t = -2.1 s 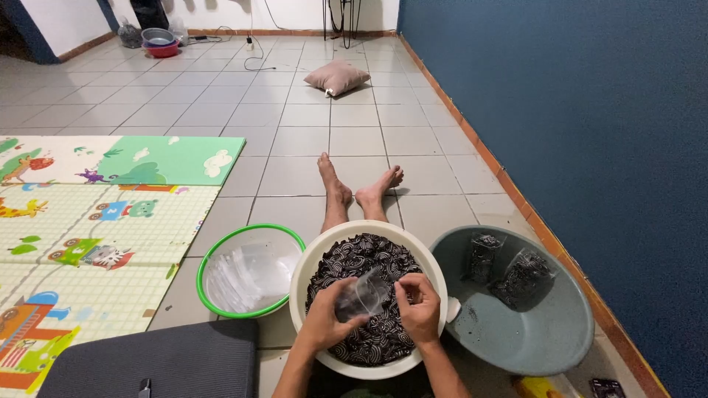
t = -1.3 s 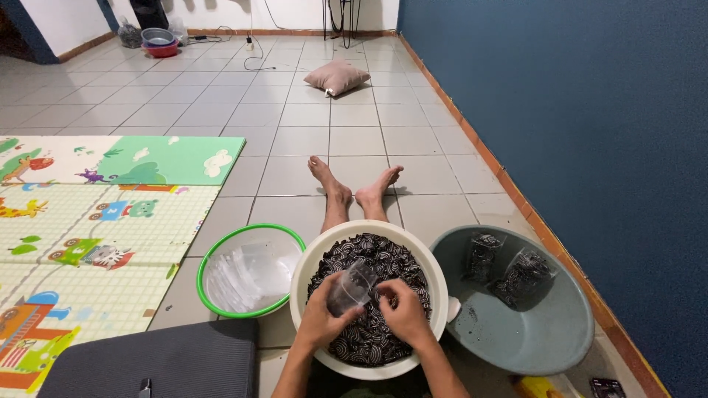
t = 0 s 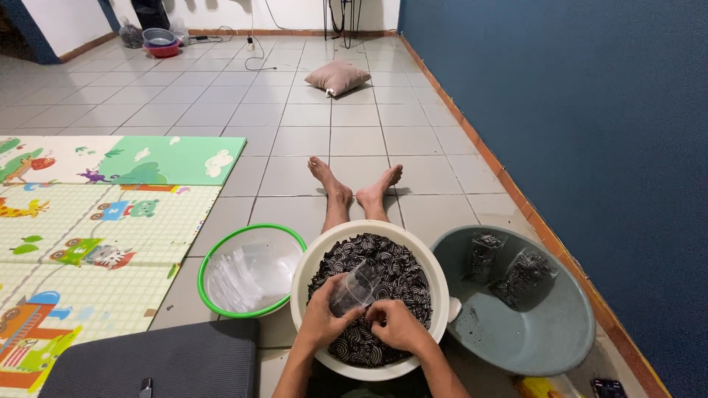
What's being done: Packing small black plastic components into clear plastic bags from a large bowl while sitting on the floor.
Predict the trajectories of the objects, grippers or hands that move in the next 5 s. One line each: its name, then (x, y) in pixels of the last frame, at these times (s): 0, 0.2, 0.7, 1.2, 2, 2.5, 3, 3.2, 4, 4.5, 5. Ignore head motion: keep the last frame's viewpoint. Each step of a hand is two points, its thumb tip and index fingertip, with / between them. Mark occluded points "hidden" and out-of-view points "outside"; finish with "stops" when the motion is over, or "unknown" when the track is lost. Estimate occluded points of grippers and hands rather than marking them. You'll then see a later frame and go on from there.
clear plastic zip bag: (355, 289) (355, 289) (366, 303) (361, 296) (362, 298) (363, 294) (361, 292) (360, 293) (359, 292) (339, 280) (315, 283)
left hand: (361, 314)/(350, 277) (362, 315)/(351, 276) (368, 330)/(361, 283) (364, 323)/(355, 280) (365, 325)/(356, 280) (366, 321)/(354, 278) (361, 320)/(352, 277) (364, 319)/(353, 277) (364, 319)/(352, 277) (352, 299)/(337, 273) (326, 284)/(316, 261)
right hand: (377, 328)/(371, 322) (381, 306)/(376, 300) (387, 300)/(387, 291) (376, 331)/(368, 316) (390, 293)/(387, 287) (396, 294)/(389, 282) (379, 335)/(372, 330) (380, 330)/(373, 328) (393, 297)/(389, 284) (376, 332)/(367, 326) (378, 334)/(368, 328)

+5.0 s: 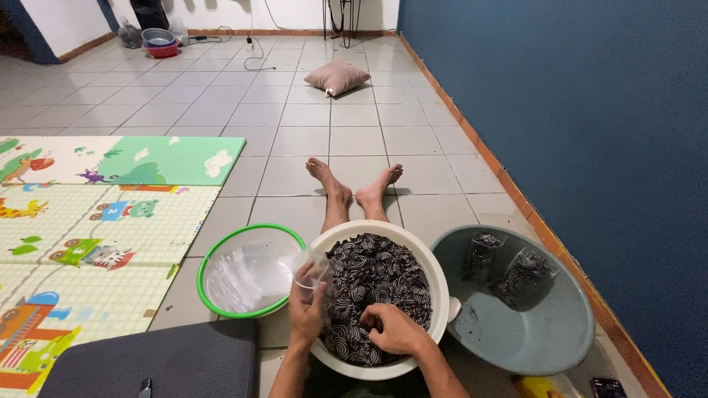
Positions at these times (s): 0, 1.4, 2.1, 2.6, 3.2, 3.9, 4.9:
clear plastic zip bag: (314, 283) (363, 254) (345, 275) (350, 283) (354, 287) (361, 291) (352, 289)
left hand: (324, 283)/(314, 261) (377, 291)/(375, 263) (356, 302)/(359, 267) (366, 307)/(358, 279) (372, 313)/(361, 277) (377, 321)/(362, 278) (346, 320)/(354, 280)
right hand: (378, 333)/(367, 327) (397, 284)/(387, 284) (378, 307)/(371, 299) (376, 317)/(372, 310) (370, 328)/(368, 318) (389, 285)/(385, 280) (383, 302)/(378, 290)

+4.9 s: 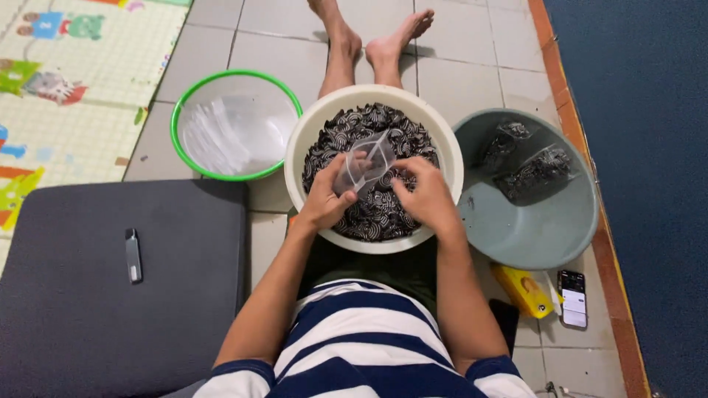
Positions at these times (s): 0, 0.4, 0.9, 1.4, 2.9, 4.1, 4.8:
right hand: (396, 182)/(391, 168) (379, 204)/(378, 196) (379, 212)/(375, 206) (395, 210)/(390, 200) (403, 146)/(394, 133) (404, 156)/(397, 150) (410, 114)/(407, 101)

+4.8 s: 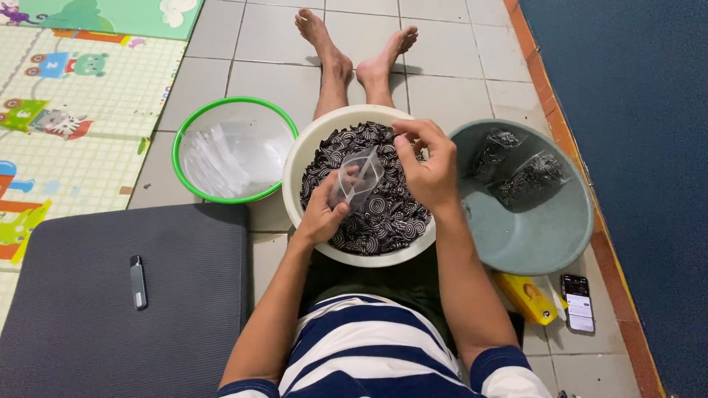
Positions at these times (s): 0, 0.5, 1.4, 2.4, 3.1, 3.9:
clear plastic zip bag: (357, 179) (355, 179) (357, 179) (356, 179) (327, 177) (330, 182)
left hand: (350, 212)/(360, 168) (346, 208)/(360, 175) (348, 212)/(359, 171) (345, 209)/(359, 168) (295, 188)/(340, 159) (324, 211)/(351, 158)
right hand: (396, 137)/(392, 125) (383, 193)/(381, 179) (388, 183)/(382, 177) (388, 158)/(388, 148) (369, 199)/(367, 195) (370, 207)/(359, 209)

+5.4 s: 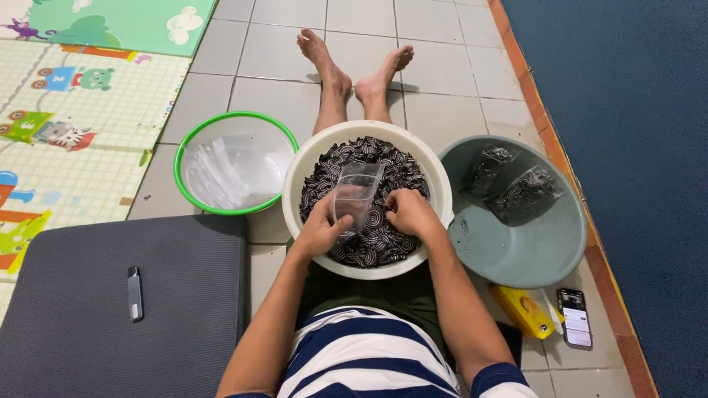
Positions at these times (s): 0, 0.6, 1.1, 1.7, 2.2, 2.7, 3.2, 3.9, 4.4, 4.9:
left hand: (354, 217)/(363, 189) (356, 220)/(365, 186) (358, 222)/(368, 190) (359, 221)/(368, 190) (360, 220)/(369, 192) (358, 220)/(368, 190) (357, 223)/(365, 191) (520, 395)/(511, 358) unknown
right hand: (391, 216)/(390, 208) (380, 173)/(380, 161) (382, 172)/(374, 167) (390, 228)/(388, 207) (392, 225)/(388, 220) (398, 184)/(394, 174) (385, 181)/(370, 170) (381, 187)/(370, 185) (381, 191)/(371, 188) (384, 191)/(375, 190)

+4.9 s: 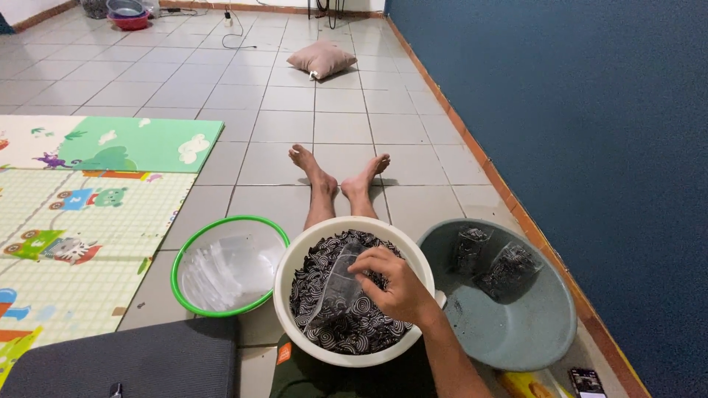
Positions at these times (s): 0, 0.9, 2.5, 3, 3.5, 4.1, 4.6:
left hand: outside/(478, 397) (406, 319)/(414, 303) unknown
right hand: (360, 277)/(352, 276) (362, 276)/(354, 273) (356, 282)/(349, 280) (353, 283)/(346, 283) (359, 280)/(352, 276) (364, 270)/(357, 250) (374, 320)/(371, 316)

